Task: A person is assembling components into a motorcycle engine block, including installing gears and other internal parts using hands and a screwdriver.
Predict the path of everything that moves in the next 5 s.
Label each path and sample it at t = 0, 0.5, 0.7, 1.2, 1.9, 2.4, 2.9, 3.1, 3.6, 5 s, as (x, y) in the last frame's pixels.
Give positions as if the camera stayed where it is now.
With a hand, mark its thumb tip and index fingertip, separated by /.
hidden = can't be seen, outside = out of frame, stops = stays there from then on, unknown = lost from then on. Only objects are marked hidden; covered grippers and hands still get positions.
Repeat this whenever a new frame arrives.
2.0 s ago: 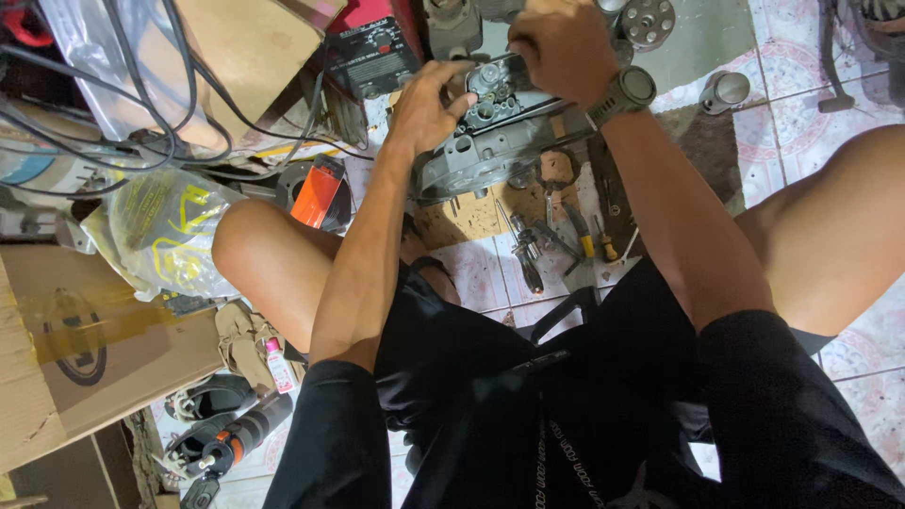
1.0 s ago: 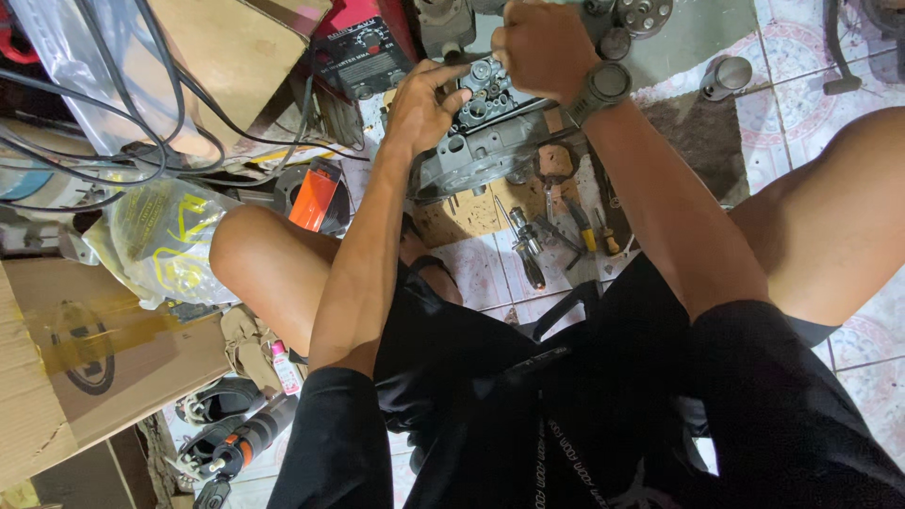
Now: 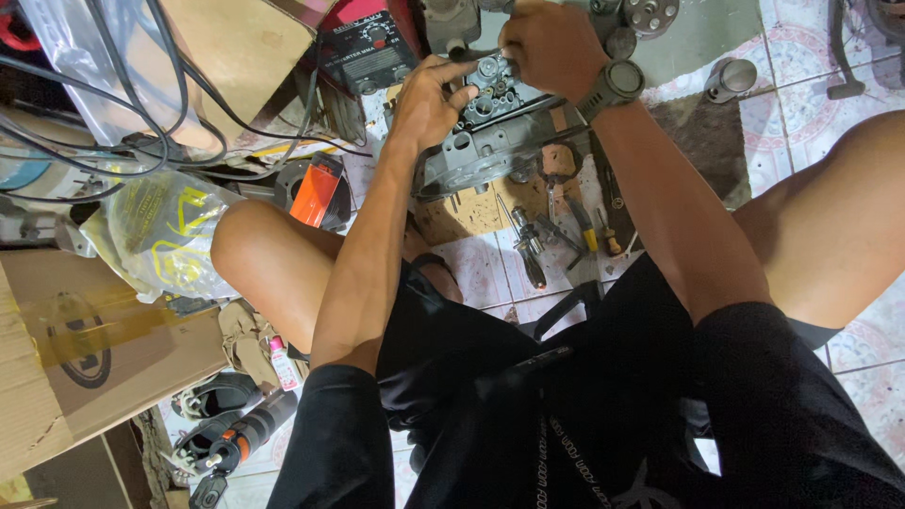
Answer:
left hand: (474, 91)/(476, 63) (476, 89)/(476, 63) (475, 88)/(475, 61) (475, 89)/(475, 62) (475, 89)/(476, 63) (476, 89)/(477, 63) (474, 90)/(476, 64) (474, 89)/(475, 63) (476, 89)/(474, 63) (488, 75)/(488, 50)
right hand: (507, 39)/(508, 43) (521, 44)/(511, 41) (516, 47)/(520, 45) (520, 41)/(524, 41) (504, 45)/(526, 66) (505, 37)/(513, 45) (516, 51)/(520, 51) (517, 55)/(505, 43) (515, 50)/(510, 49) unknown

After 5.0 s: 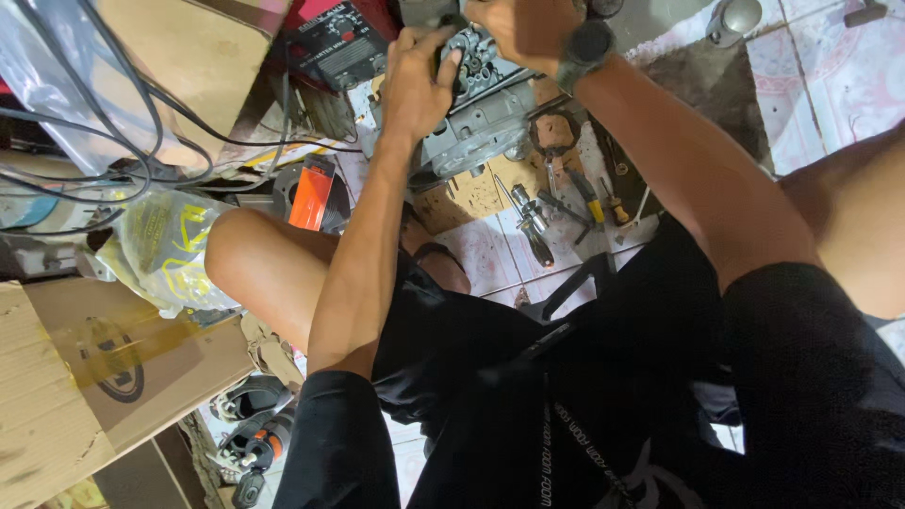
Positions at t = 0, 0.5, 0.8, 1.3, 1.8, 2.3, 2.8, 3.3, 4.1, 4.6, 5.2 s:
small brass-coloured gear: hidden hidden hidden hidden hidden hidden (652, 97) (526, 46) (467, 49) (470, 47) (474, 12)
left hand: (453, 54)/(451, 28) (466, 27)/(461, 18) (496, 19)/(497, 2) (634, 138)/(636, 132) (620, 176)/(619, 168) (614, 168)/(617, 164) (645, 102)/(645, 115) (522, 54)/(532, 62) (450, 68)/(452, 53) (449, 63)/(459, 60) (408, 22)/(408, 9)

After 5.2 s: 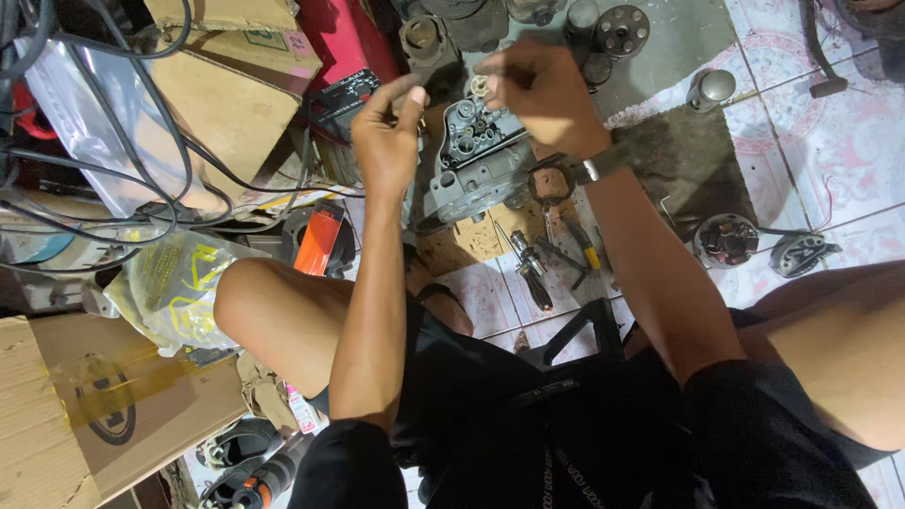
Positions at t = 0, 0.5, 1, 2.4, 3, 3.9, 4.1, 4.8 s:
small brass-coloured gear: (481, 86) (468, 107) (467, 110) (470, 110) (470, 108) (465, 110) stops
left hand: (422, 92)/(422, 81) (456, 116)/(456, 96) (460, 117)/(458, 98) (459, 114)/(461, 101) (464, 113)/(463, 103) (459, 110)/(460, 101) (462, 115)/(463, 100) (483, 110)/(476, 90)
right hand: (491, 79)/(478, 74) (480, 96)/(465, 94) (476, 97)/(459, 95) (477, 98)/(474, 99) (500, 128)/(474, 108) (499, 116)/(475, 116) (499, 117)/(470, 116) (629, 105)/(630, 81)

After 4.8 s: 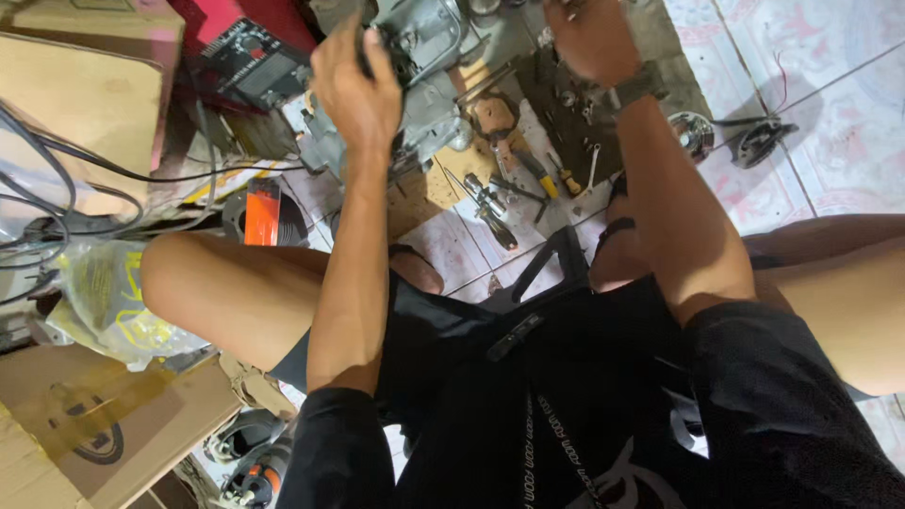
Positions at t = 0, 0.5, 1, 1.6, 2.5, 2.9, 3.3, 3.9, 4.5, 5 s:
round silver metal disc: hidden hidden hidden hidden hidden (597, 39) (588, 40) (573, 92) (577, 94) (528, 121)
left hand: (373, 43)/(362, 21) (560, 96)/(568, 84) (540, 130)/(549, 120) (563, 115)/(566, 100) (581, 102)/(583, 69) (601, 52)/(598, 29) (577, 56)/(579, 31) (582, 99)/(578, 84) (589, 90)/(587, 80) (522, 112)/(524, 114)
right hand: (541, 10)/outside (605, 66)/(597, 67) (604, 102)/(594, 99) (577, 112)/(584, 110) (601, 85)/(607, 82) (622, 1)/(627, 2) (600, 21)/(601, 21) (650, 44)/(647, 45) (628, 99)/(631, 92) (576, 139)/(582, 134)

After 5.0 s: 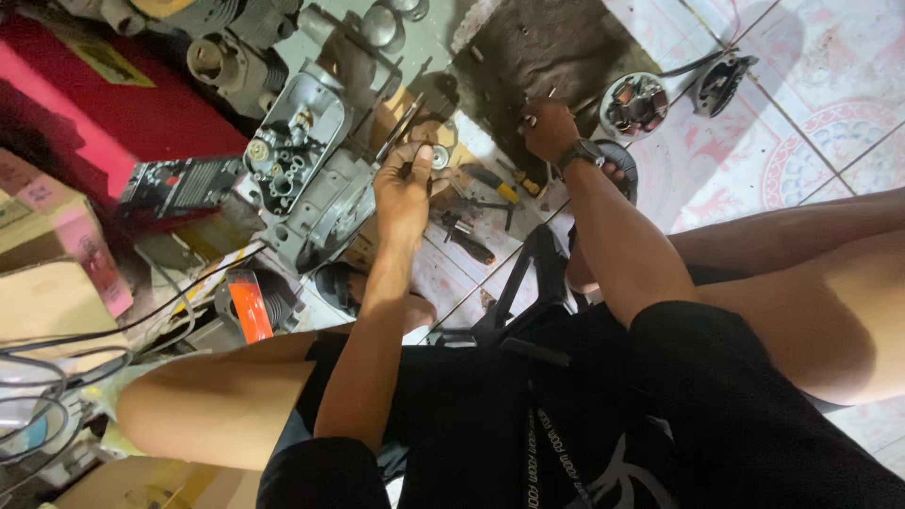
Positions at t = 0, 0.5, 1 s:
round silver metal disc: (437, 157) (400, 166) (304, 208)
yellow and black handled tool: (496, 184) (496, 184) (452, 119)
left hand: (427, 151)/(431, 150) (395, 171)/(392, 152) (310, 229)/(279, 188)
right hand: (518, 127)/(524, 119) (491, 157)/(498, 144) (450, 143)/(468, 135)

